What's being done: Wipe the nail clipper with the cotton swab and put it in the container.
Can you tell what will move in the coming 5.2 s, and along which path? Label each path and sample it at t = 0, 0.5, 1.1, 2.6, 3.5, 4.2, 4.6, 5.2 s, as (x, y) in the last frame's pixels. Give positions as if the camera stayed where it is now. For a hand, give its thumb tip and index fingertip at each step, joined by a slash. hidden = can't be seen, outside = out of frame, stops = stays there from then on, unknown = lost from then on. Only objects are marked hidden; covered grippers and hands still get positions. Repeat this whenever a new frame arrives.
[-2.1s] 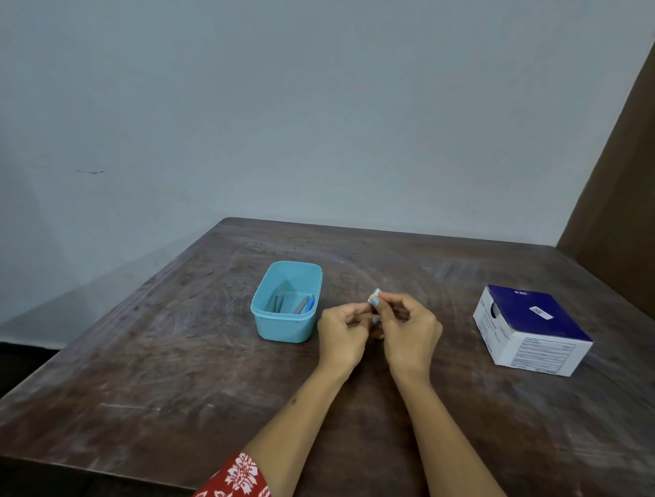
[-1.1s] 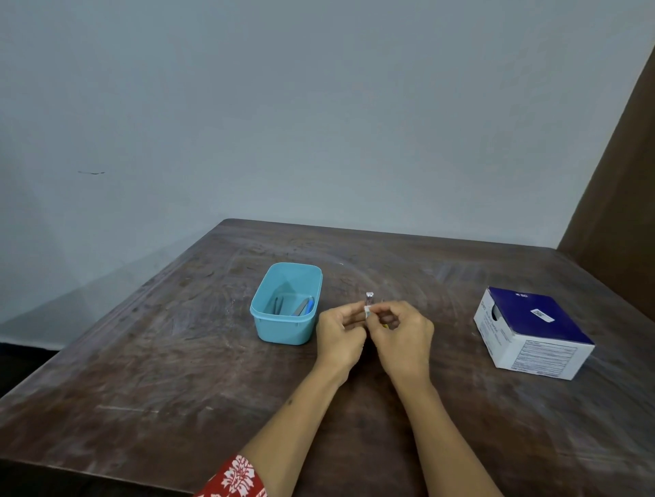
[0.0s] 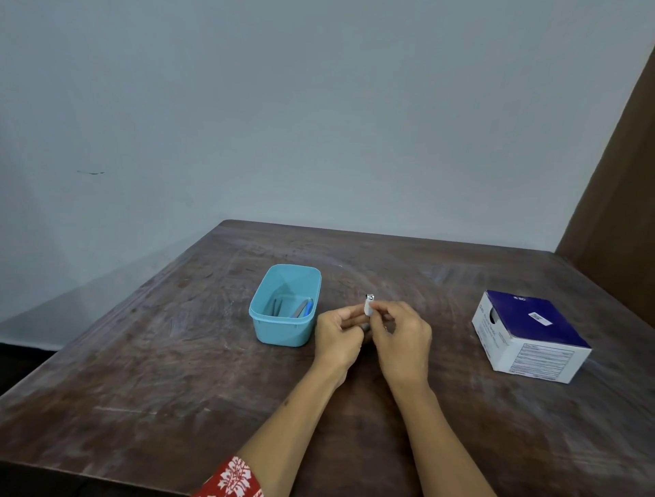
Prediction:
left hand: (363, 331)/(373, 308) (356, 329)/(375, 303) (358, 322)/(370, 303) (373, 306)/(374, 307) (366, 305)/(367, 298) (365, 305)/(366, 296) (365, 305)/(366, 296) (371, 308)/(366, 293)
right hand: (369, 312)/(367, 306) (368, 325)/(366, 319) (367, 322)/(363, 312) (370, 319)/(379, 310) (372, 316)/(387, 297) (370, 317)/(386, 295) (371, 318)/(388, 294) (374, 319)/(383, 299)

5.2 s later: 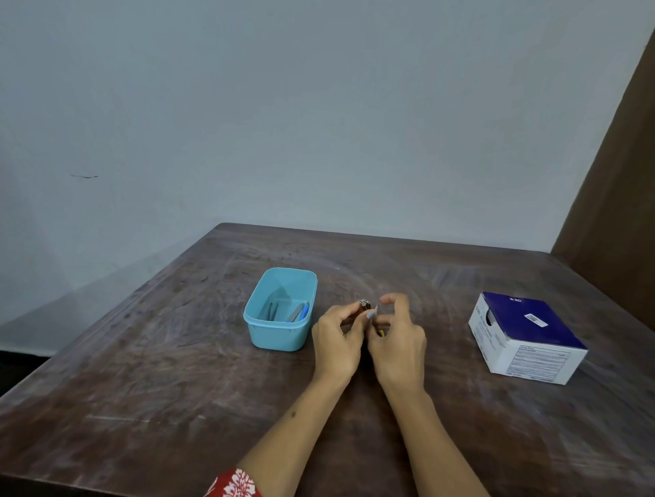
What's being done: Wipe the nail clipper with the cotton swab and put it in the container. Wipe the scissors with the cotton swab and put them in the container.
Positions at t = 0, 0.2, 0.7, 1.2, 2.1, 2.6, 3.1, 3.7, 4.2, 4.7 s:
metal nail clipper: (367, 312) (368, 313) (367, 305) (307, 264) (275, 314) stops
white cotton swab: (372, 314) (370, 322) (372, 315) (382, 305) (403, 309) (394, 308) (376, 306) (382, 293) (379, 292) (373, 310)
small yellow-handled scissors: (380, 331) (380, 331) (380, 331) (380, 331) (383, 325) (373, 314) (371, 306) (379, 318) (375, 316) (371, 300)
left hand: (367, 311)/(362, 296) (361, 308)/(359, 290) (363, 313)/(368, 294) (302, 264)/(299, 277) (384, 330)/(358, 320) (382, 336)/(364, 318) (372, 320)/(372, 296) (378, 329)/(381, 311) (379, 326)/(380, 307) (364, 320)/(377, 300)
right hand: (370, 323)/(379, 302) (374, 328)/(378, 310) (379, 307)/(372, 296) (392, 306)/(388, 295) (403, 309)/(407, 299) (396, 309)/(399, 295) (380, 309)/(379, 293) (389, 301)/(388, 283) (384, 300)/(384, 283) (370, 316)/(371, 299)

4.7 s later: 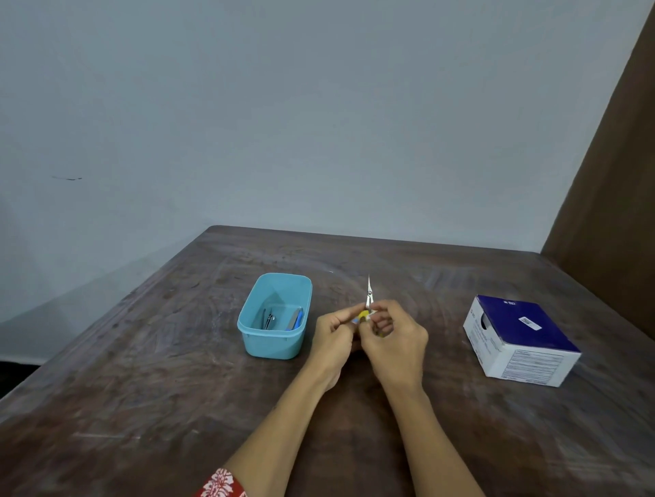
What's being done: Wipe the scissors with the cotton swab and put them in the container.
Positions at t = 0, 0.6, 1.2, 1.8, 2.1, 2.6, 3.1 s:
white cotton swab: (369, 316) (369, 309) (371, 315) (373, 318) (375, 309) (384, 318) (377, 314)
right hand: (366, 322)/(367, 305) (369, 321)/(368, 301) (368, 324)/(368, 310) (368, 323)/(378, 314) (375, 319)/(377, 306) (383, 321)/(381, 312) (373, 318)/(376, 312)

